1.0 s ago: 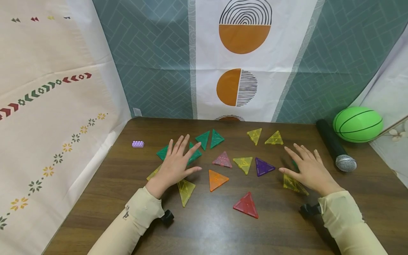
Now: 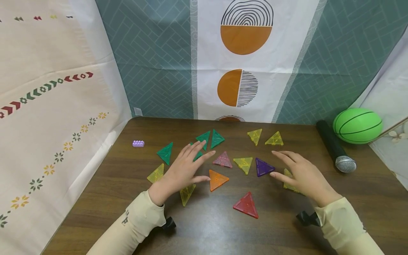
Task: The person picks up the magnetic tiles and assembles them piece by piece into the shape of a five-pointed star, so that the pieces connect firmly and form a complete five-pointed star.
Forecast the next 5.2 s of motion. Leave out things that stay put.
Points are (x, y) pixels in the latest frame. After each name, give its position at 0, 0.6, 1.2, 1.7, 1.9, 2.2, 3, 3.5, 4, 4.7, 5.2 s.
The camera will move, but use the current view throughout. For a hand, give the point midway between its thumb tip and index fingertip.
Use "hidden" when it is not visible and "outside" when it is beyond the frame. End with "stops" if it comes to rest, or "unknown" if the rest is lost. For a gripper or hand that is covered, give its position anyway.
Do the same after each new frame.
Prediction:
red triangle tile: (247, 205) (247, 205) (247, 205) (246, 205) (246, 205) (245, 205) (243, 202) (239, 197) (233, 193) stops
left hand: (210, 166) (213, 175) (215, 180) (215, 183) (216, 184) (215, 184) (215, 186) (216, 188) (217, 188) (220, 189) unknown
right hand: (271, 163) (260, 173) (252, 186) (246, 198) (245, 201) (243, 205) (242, 201) (239, 197) (234, 193) (230, 193) (238, 185)

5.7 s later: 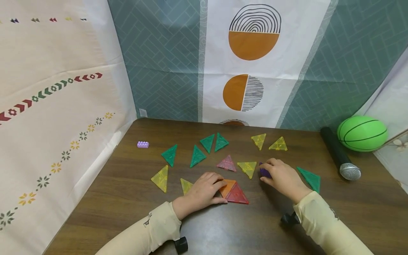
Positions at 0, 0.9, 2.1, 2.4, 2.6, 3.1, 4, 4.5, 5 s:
purple triangle tile: (265, 172) (265, 172) (266, 187) (262, 190) (260, 191) (256, 189) (247, 189) stops
right hand: (259, 175) (261, 175) (261, 191) (258, 194) (255, 194) (251, 194) (244, 194) stops

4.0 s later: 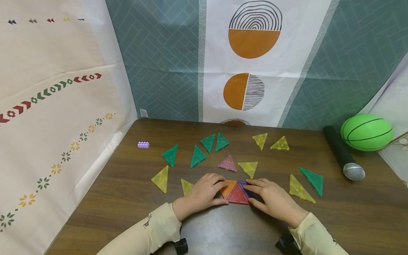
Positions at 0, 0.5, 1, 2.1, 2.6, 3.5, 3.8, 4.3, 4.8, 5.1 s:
pink triangle tile: (228, 164) (228, 164) (228, 164) (230, 165) (229, 168) (229, 172) stops
left hand: (227, 194) (227, 192) (230, 177) (231, 175) (231, 179) (233, 192) (234, 192) unknown

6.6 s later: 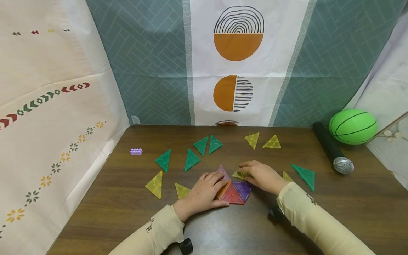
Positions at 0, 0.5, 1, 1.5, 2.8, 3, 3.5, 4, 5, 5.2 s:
long yellow triangle tile: (287, 177) (287, 177) (287, 177) (287, 177) (287, 177) (287, 177) (287, 177) (293, 188) (291, 189) (288, 188)
left hand: (227, 193) (227, 193) (227, 192) (227, 190) (257, 181) (264, 180) (278, 183) (288, 190) (288, 194) (285, 194)

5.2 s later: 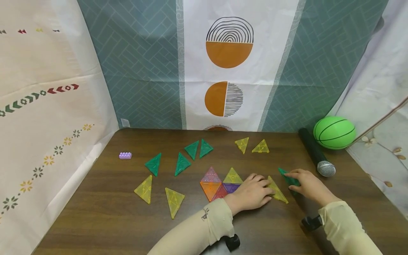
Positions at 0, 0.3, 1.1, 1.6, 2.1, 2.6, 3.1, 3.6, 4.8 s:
long yellow triangle tile: (275, 191) (273, 191) (266, 193) (262, 195) (260, 195) stops
long green triangle tile: (291, 180) (289, 182) (280, 186) (273, 191) (270, 193) stops
left hand: (273, 197) (269, 197) (261, 199) (257, 200) (255, 201) (249, 182) (245, 157) (247, 147) (242, 153)
right hand: (286, 182) (283, 184) (275, 188) (269, 193) (265, 195) (267, 178) (266, 158) (261, 145) (257, 151)

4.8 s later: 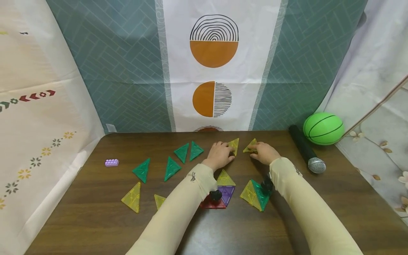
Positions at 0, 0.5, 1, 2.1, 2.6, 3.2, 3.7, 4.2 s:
small yellow triangle tile: (234, 146) (234, 149) (235, 152) (235, 159) (237, 162) (236, 164) stops
small yellow triangle tile: (251, 147) (251, 149) (250, 152) (248, 160) (245, 163) (243, 164) (242, 169) (242, 169)
left hand: (233, 153) (233, 157) (233, 161) (234, 170) (235, 174) (231, 170) (216, 162) (199, 157)
right hand: (248, 151) (249, 154) (249, 157) (246, 166) (245, 171) (243, 168) (229, 157) (215, 148)

